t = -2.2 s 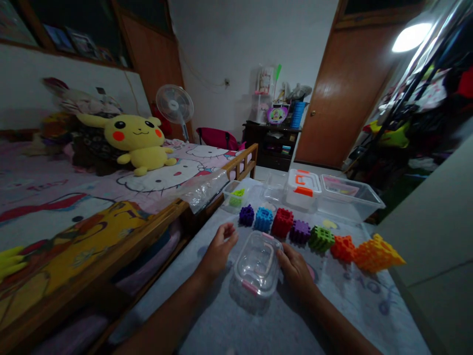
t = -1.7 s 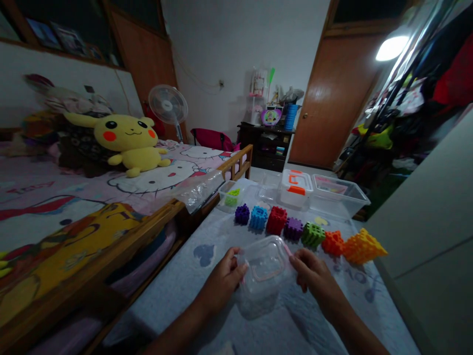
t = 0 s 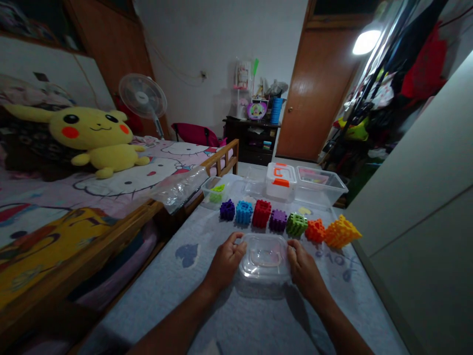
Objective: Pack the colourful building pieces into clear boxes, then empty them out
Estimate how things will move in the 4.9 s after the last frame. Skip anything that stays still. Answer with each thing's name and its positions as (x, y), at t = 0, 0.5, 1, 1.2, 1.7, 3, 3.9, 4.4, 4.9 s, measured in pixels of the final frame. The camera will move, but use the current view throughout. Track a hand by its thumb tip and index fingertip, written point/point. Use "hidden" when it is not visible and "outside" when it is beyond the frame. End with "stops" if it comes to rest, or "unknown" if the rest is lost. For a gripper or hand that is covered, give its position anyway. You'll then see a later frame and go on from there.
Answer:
clear lid with handle: (264, 255) (264, 256) (265, 256) (265, 255) (267, 256) (303, 264) (308, 267) stops
left hand: (247, 244)/(247, 240) (242, 242)/(247, 238) (237, 239)/(243, 237) (246, 253)/(242, 230) (258, 282)/(239, 224) (236, 279)/(235, 229) (242, 221)/(251, 205) (241, 223)/(251, 209) (242, 220)/(248, 209)
right hand: (288, 247)/(283, 249) (290, 247)/(284, 251) (291, 247)/(285, 250) (279, 268)/(284, 233) (273, 282)/(280, 235) (311, 274)/(311, 246) (316, 257)/(316, 245) stops

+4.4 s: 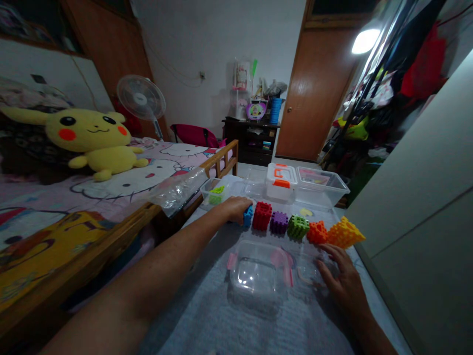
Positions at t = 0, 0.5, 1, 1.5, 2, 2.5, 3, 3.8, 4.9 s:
stack of blue building pieces: (248, 213) (247, 212) (252, 221) (272, 274) (270, 279) (267, 275) stops
left hand: (241, 225)/(251, 211) (242, 222)/(248, 211) (247, 231)/(255, 219) (262, 273)/(272, 266) (263, 287)/(271, 274) (257, 285)/(269, 276) (250, 271)/(258, 268) (257, 275)/(263, 271) (240, 229)/(251, 209)
right hand: (319, 261)/(319, 248) (319, 261)/(318, 247) (318, 261)/(317, 247) (318, 262)/(317, 248) (317, 262)/(315, 249) (316, 263)/(315, 249) (307, 273)/(307, 250) (279, 292)/(285, 251) (291, 287)/(301, 248)

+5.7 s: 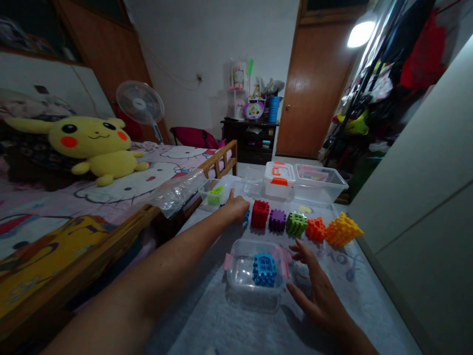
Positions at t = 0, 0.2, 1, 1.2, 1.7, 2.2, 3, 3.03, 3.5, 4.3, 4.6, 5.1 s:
clear lid with handle: (310, 268) (310, 268) (310, 268) (310, 268) (310, 268) (310, 268) (310, 268) (310, 268) (310, 268) (313, 273) (304, 260) (248, 264)
stack of blue building pieces: (246, 215) (244, 211) (253, 269) (254, 269) (252, 273) (252, 274) (252, 275) (252, 275) (245, 267) stops
left hand: (239, 222)/(244, 214) (236, 215)/(242, 208) (244, 272)/(250, 261) (242, 271)/(250, 262) (244, 281)/(253, 258) (242, 280)/(250, 263) (245, 280)/(254, 266) (245, 280)/(256, 263) (243, 276)/(257, 263) (225, 244)/(232, 242) (220, 243)/(231, 245) (222, 246)/(232, 248)
right hand: (292, 280)/(299, 244) (292, 280)/(300, 244) (292, 279)/(299, 243) (292, 279)/(299, 243) (293, 279)/(299, 243) (293, 279)/(299, 243) (294, 279)/(299, 243) (295, 278)/(300, 243) (315, 272)/(317, 241) (320, 288)/(318, 247) (308, 283)/(308, 240) (259, 290)/(254, 245)

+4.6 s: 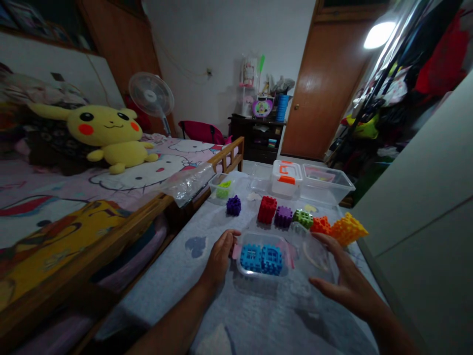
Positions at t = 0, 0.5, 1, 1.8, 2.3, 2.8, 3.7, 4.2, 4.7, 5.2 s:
clear box with pink latches: (262, 259) (262, 259) (265, 260) (263, 260) (263, 260) (262, 258) (201, 218) (198, 212) stops
clear lid with handle: (312, 252) (258, 253) (262, 253) (263, 253) (261, 253) (261, 253) (199, 213) (197, 208) stops
stack of blue building pieces: (272, 260) (272, 260) (272, 260) (272, 260) (272, 260) (270, 255) (207, 213) stops
stack of blue building pieces: (251, 257) (251, 257) (251, 257) (251, 257) (251, 257) (253, 253) (196, 223) stops
left hand: (231, 233)/(240, 236) (233, 235)/(241, 239) (244, 244)/(241, 237) (243, 251)/(240, 233) (241, 251)/(241, 231) (245, 247)/(244, 234) (187, 218)/(185, 221) (185, 225)/(175, 219) (212, 201)/(213, 197) (244, 178)/(246, 178)
right hand: (313, 275)/(314, 236) (266, 278)/(262, 237) (277, 261)/(285, 231) (284, 254)/(290, 232) (285, 256)/(286, 232) (285, 250)/(290, 231) (279, 257)/(285, 234) (279, 257)/(283, 236) (279, 257)/(282, 238) (285, 227)/(280, 222)

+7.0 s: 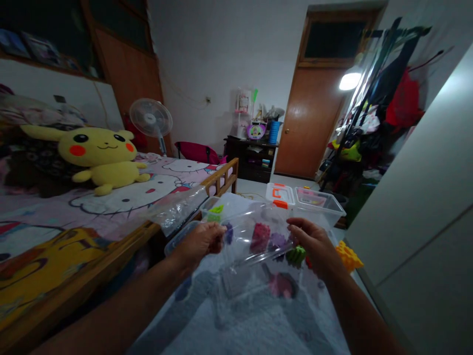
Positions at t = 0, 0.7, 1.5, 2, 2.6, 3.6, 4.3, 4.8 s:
stack of dark purple building pieces: (228, 233) (228, 233) (228, 233) (228, 233) (228, 233) hidden hidden (239, 244)
shallow clear plastic box: (256, 244) (262, 303) (271, 300) (273, 294) stops
thin clear plastic lid: (255, 233) (261, 292) outside (206, 353) (215, 344) stops
left hand: (228, 229)/(220, 237) (229, 289)/(223, 278) (181, 317)/(163, 333) (161, 322)/(181, 312) outside/(231, 315) (233, 243)/(238, 237) (224, 253)/(232, 241) (232, 256)/(240, 241)
right hand: (289, 225)/(286, 223) (295, 286)/(293, 284) (301, 286)/(301, 269) (301, 289)/(302, 266) (305, 287)/(305, 267) (309, 279)/(306, 270) (308, 283)/(303, 273) (306, 283)/(304, 271)

